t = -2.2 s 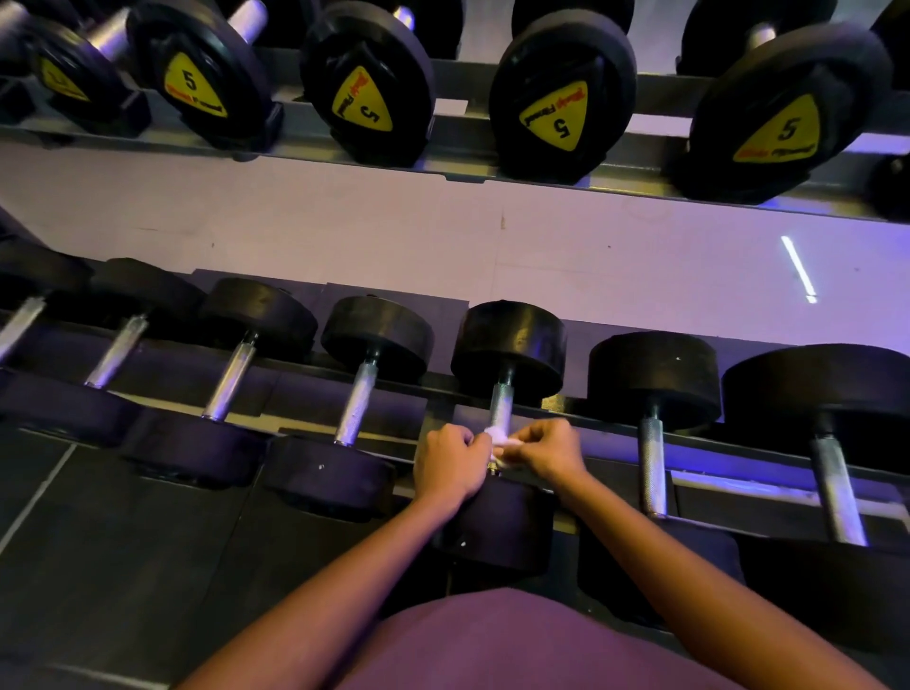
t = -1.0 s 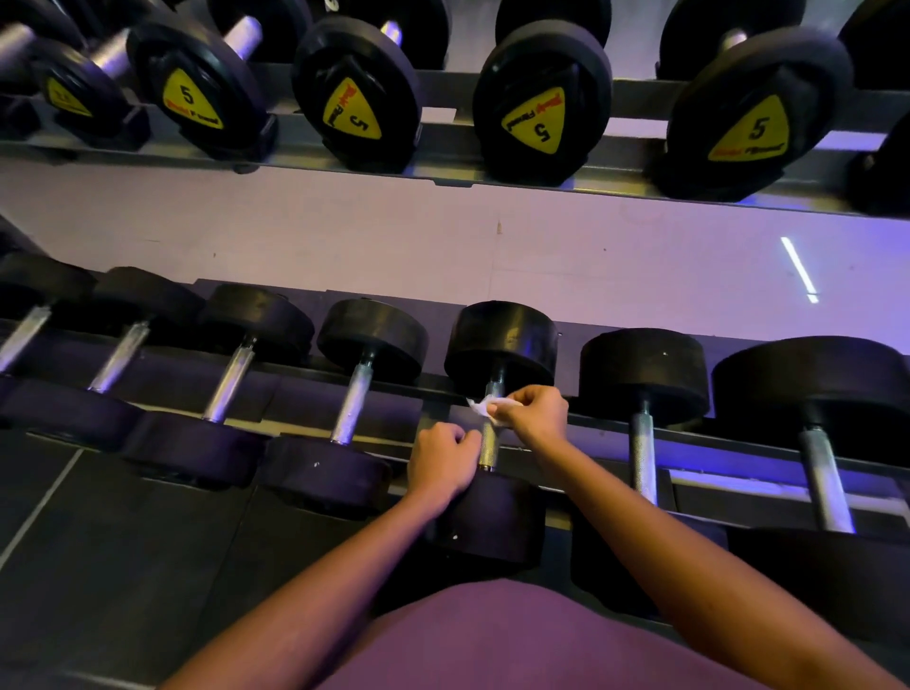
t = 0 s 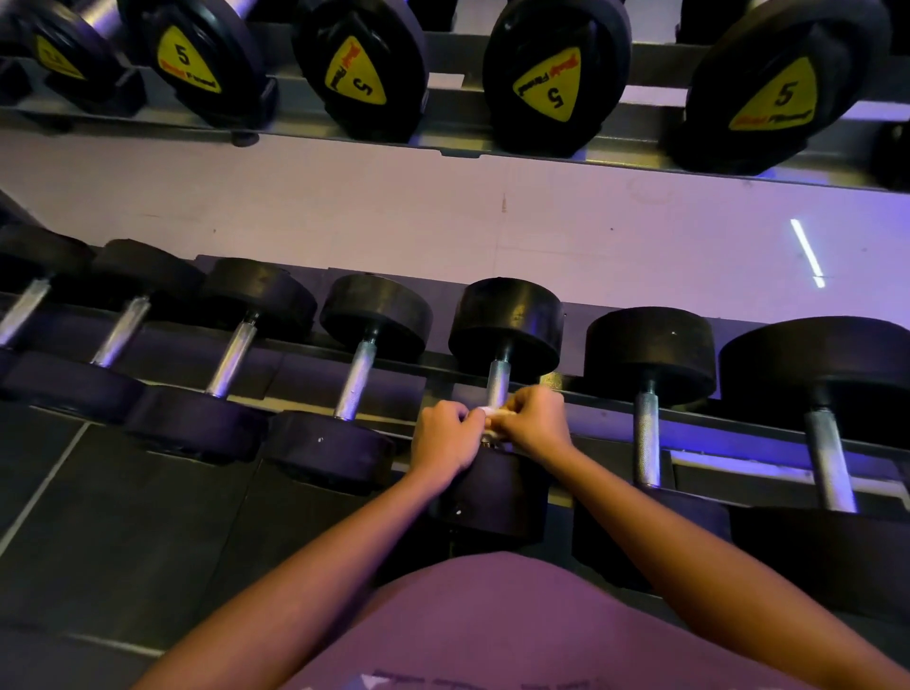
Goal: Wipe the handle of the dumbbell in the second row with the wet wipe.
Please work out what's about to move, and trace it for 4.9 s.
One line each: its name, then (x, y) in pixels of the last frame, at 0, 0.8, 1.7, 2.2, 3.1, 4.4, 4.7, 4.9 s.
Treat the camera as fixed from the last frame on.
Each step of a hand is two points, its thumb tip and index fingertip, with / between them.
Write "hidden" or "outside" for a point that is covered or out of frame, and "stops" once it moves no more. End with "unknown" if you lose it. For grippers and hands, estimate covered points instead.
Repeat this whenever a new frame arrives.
white wet wipe: (492, 417) (501, 373) (491, 386) (493, 426) stops
right hand: (480, 417)/(503, 425) (508, 372)/(519, 383) (495, 385)/(508, 389) (490, 438)/(505, 437) (489, 434)/(503, 431) (481, 442)/(504, 443) stops

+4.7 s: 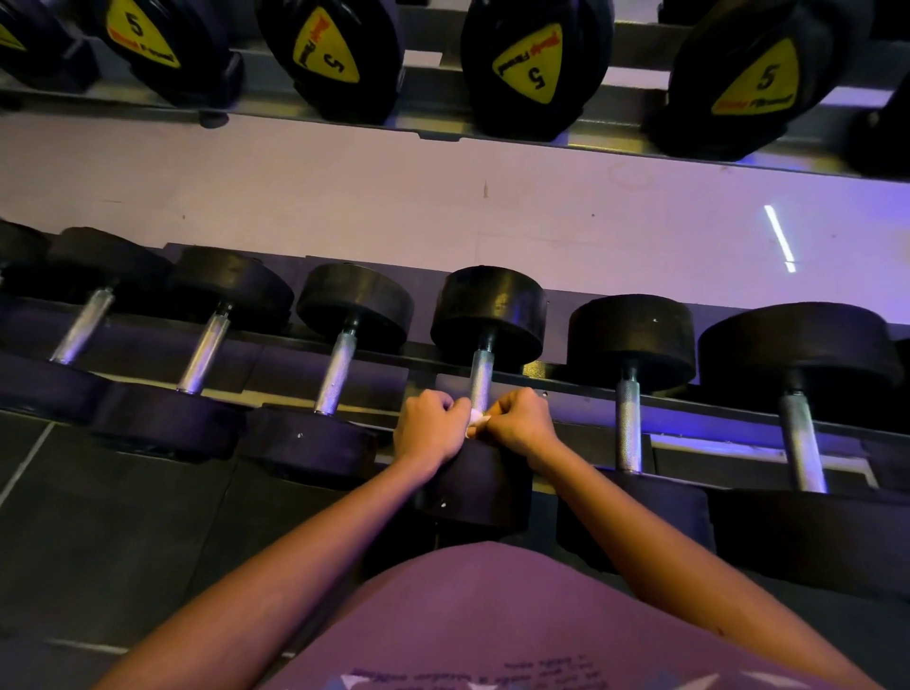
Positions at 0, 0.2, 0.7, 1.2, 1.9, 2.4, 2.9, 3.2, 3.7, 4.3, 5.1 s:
white wet wipe: (476, 420) (477, 419) (521, 396) (650, 399) (634, 391) (628, 428) (629, 433) (627, 400) (634, 453) (623, 444) (623, 454)
left hand: (462, 403)/(460, 428) (461, 404)/(459, 428) (489, 383)/(493, 391) (633, 416)/(632, 424) (630, 437)/(630, 470) (628, 440)/(626, 471) (631, 439)/(632, 468) (631, 438)/(628, 470) (628, 463)/(631, 477) (634, 465)/(632, 471) (628, 465)/(629, 470)
right hand: (464, 433)/(487, 431) (467, 430)/(488, 431) (516, 403)/(526, 409) (653, 402)/(664, 410) (643, 388)/(642, 385) (632, 428)/(646, 435) (628, 442)/(640, 440) (637, 401)/(644, 400) (634, 463)/(646, 461) (629, 450)/(642, 449) (632, 466)/(646, 465)

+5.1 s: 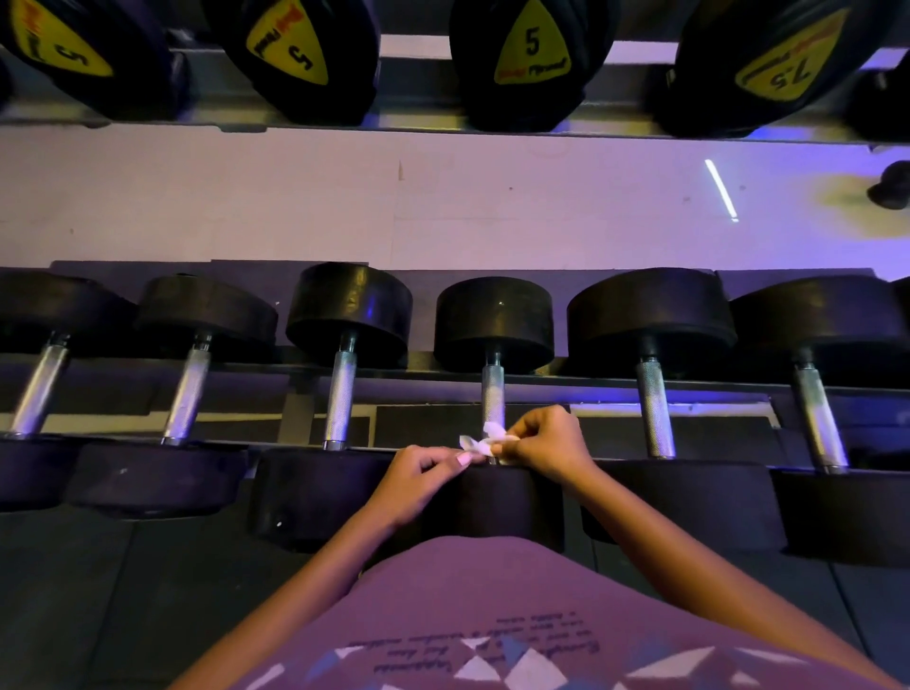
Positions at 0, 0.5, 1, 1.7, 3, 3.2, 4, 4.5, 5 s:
white wet wipe: (485, 441) (484, 388) (487, 396) (487, 410) (492, 441) (494, 435) (492, 407) (487, 426) (487, 435)
left hand: (471, 456)/(483, 458) (471, 476)/(480, 447) (472, 486)/(487, 456) (473, 482)/(486, 454) (474, 477)/(483, 450) (474, 476)/(482, 450) (475, 474)/(483, 451) (476, 471)/(483, 452) (478, 464)/(483, 456)
right hand: (494, 451)/(507, 449) (485, 392)/(499, 392) (494, 405)/(506, 400) (495, 422)/(507, 418) (490, 455)/(507, 449) (502, 443)/(511, 437) (506, 416)/(511, 412) (498, 439)/(501, 436) (501, 444)/(503, 440)

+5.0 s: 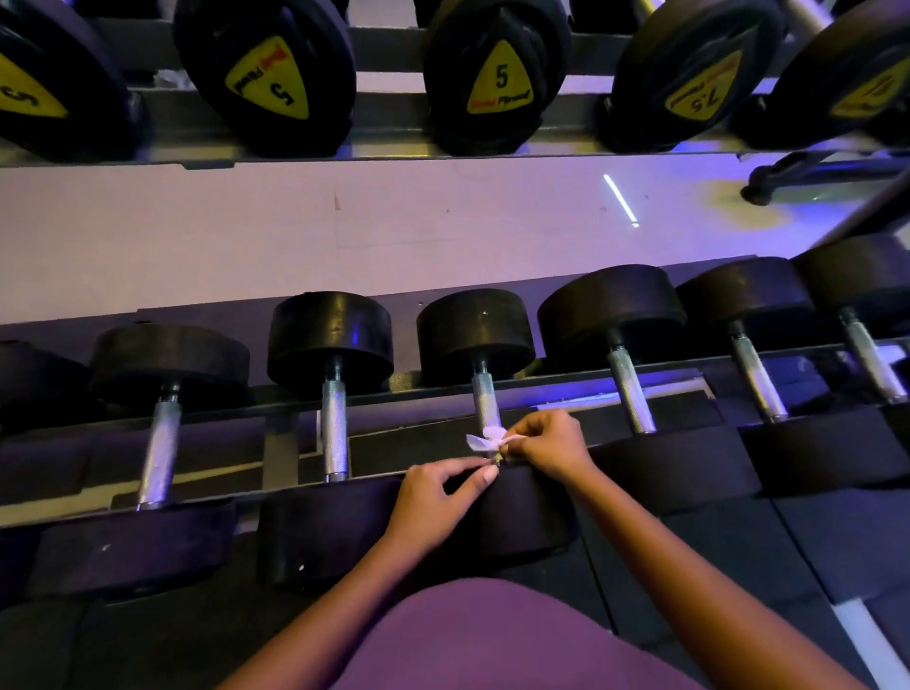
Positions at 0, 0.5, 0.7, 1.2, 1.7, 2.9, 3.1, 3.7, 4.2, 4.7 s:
white wet wipe: (489, 441) (519, 412) (568, 391) (671, 380) (666, 377) (636, 397) (637, 405) (634, 400) (629, 393) (626, 361)
left hand: (493, 468)/(493, 460) (506, 436)/(511, 440) (548, 415)/(553, 418) (681, 421)/(670, 428) (651, 414)/(648, 446) (700, 417)/(671, 431) (693, 422)/(674, 418) (687, 423)/(679, 407) stops
right hand: (504, 447)/(505, 442) (528, 420)/(533, 421) (581, 399)/(583, 397) (684, 380)/(686, 396) (677, 393)/(681, 388) (649, 412)/(654, 396) (651, 416)/(659, 408) (655, 421)/(657, 415) (643, 407)/(649, 403) (631, 368)/(639, 366)

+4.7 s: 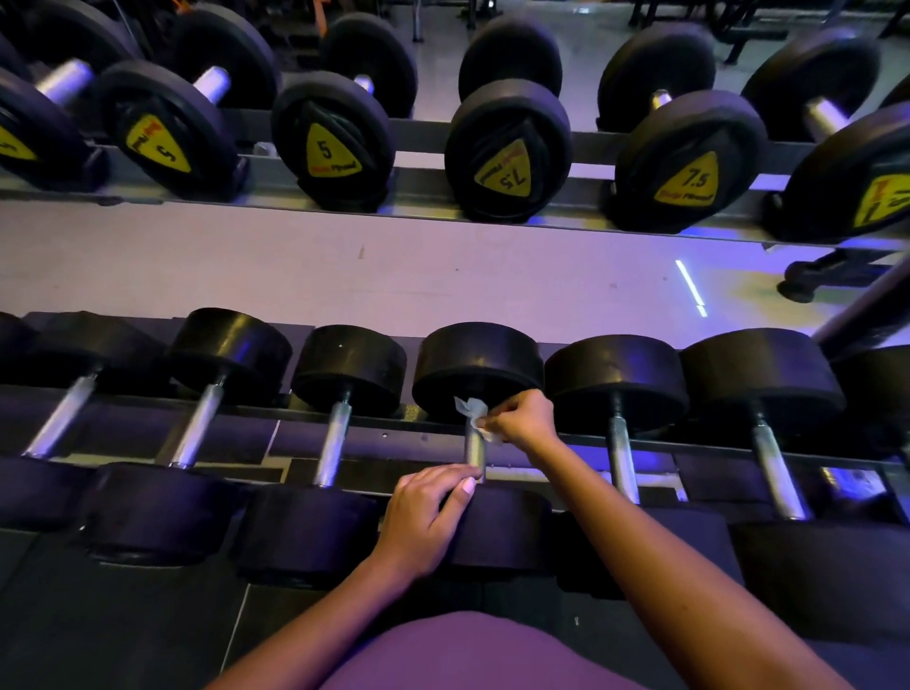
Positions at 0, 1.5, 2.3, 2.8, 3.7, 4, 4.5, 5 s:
white wet wipe: (475, 415) (474, 444) (466, 470) (470, 409) (471, 408) (476, 423) (468, 466) (473, 467)
left hand: (467, 476)/(482, 470) (468, 467)/(452, 506) (466, 468)/(458, 506) (464, 466)/(449, 509) stops
right hand: (477, 422)/(489, 423) (472, 459)/(493, 457) (472, 476)/(492, 469) (472, 409)/(484, 412) (471, 408)/(481, 410) (481, 426)/(488, 433) (479, 476)/(493, 471) (493, 477)/(499, 475)

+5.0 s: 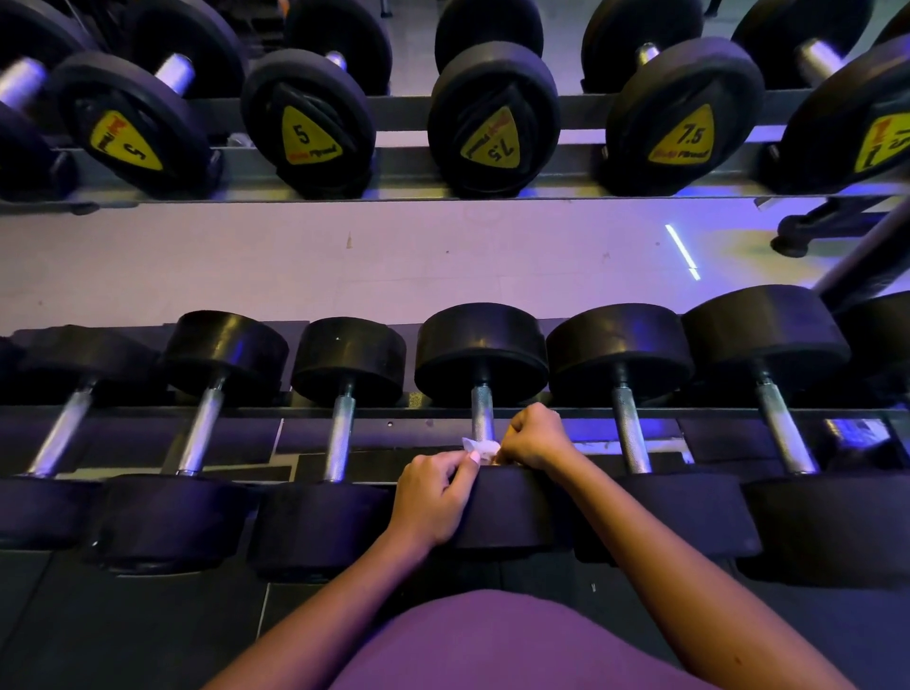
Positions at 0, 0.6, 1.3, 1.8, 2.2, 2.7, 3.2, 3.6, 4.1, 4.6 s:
white wet wipe: (482, 450) (480, 438) (484, 441) (480, 393) (479, 449) (476, 444) (475, 400) (477, 449) (482, 427) (481, 451)
right hand: (503, 458)/(509, 455) (489, 440)/(499, 439) (497, 454)/(503, 449) (482, 402)/(495, 401) (496, 458)/(503, 456) (493, 451)/(502, 448) (486, 400)/(491, 399) (496, 462)/(500, 458) (494, 430)/(501, 433) (501, 457)/(499, 456)

